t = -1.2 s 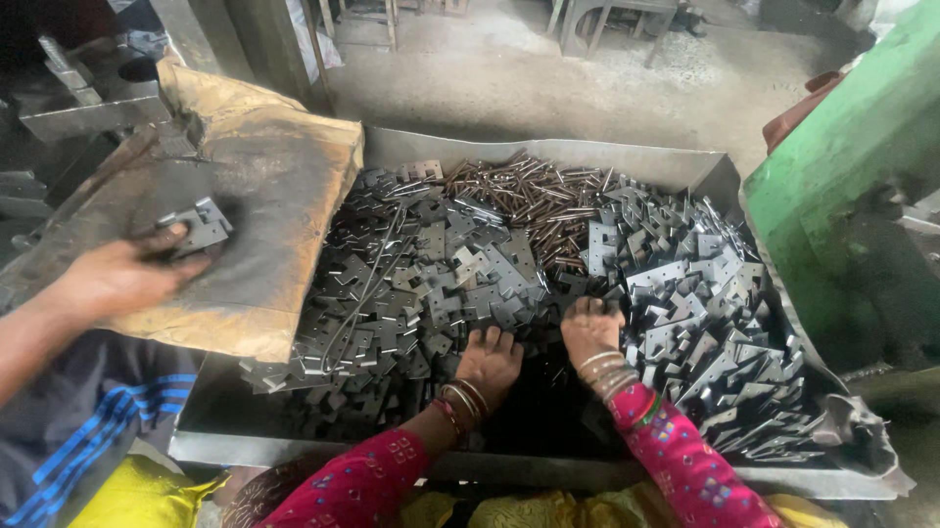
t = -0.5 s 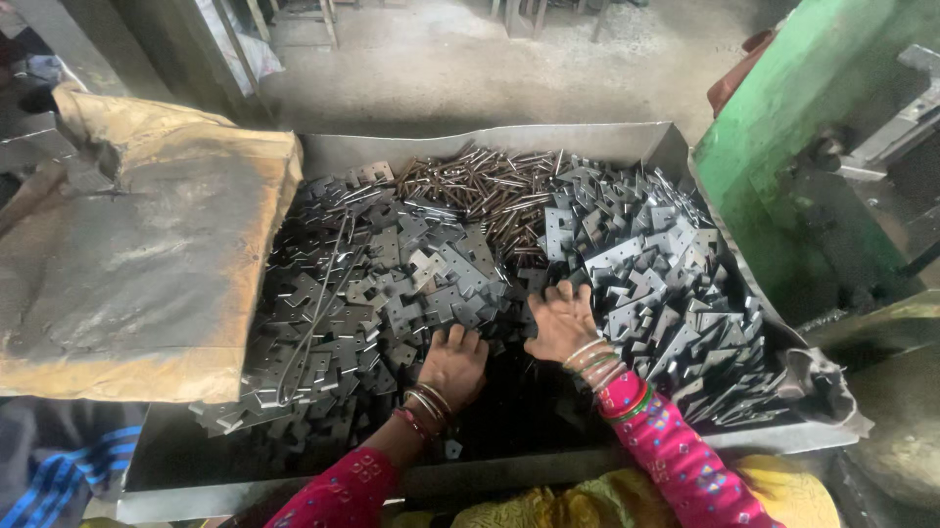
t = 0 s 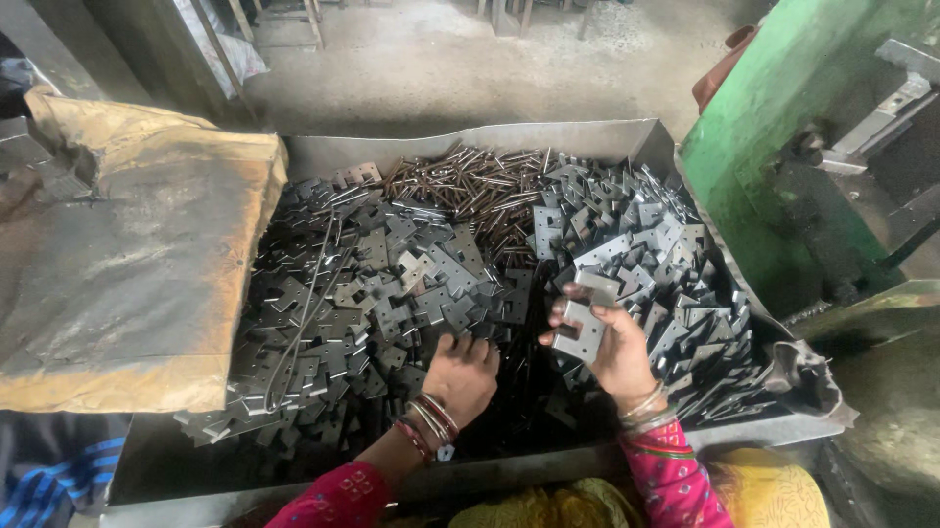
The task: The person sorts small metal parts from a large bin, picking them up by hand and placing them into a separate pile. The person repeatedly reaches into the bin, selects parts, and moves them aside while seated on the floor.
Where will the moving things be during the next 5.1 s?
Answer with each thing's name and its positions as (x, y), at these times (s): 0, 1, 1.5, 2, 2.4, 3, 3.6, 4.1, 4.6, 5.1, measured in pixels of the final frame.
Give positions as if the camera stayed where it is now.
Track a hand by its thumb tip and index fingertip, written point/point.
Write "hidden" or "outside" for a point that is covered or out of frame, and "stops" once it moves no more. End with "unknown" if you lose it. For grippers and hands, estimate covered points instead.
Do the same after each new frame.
notched steel hinge plate: (583, 320) (436, 317) (439, 328) (435, 319) (428, 331) (502, 376) (298, 338) (135, 307) stops
notched steel hinge plate: hidden hidden hidden hidden hidden hidden hidden (538, 316) (551, 350) (439, 341)
dark steel hinge leaf: hidden hidden hidden hidden hidden hidden hidden (390, 295) (413, 320) (420, 343)
left hand: (485, 373)/(487, 358) (438, 320)/(425, 294) (435, 323)/(432, 311) (432, 309)/(433, 296) (431, 310)/(431, 299) (512, 395)/(489, 343) (133, 304)/(118, 276) (416, 332)/(418, 324) (425, 344)/(421, 343) (434, 321)/(427, 308)
right hand: (596, 305)/(568, 293) (499, 414)/(496, 397) (500, 400)/(499, 383) (492, 417)/(499, 404) (506, 393)/(507, 378) (521, 342)/(490, 354) (520, 343)/(517, 308) (561, 310)/(566, 306) (532, 346)/(535, 351) (495, 386)/(493, 383)

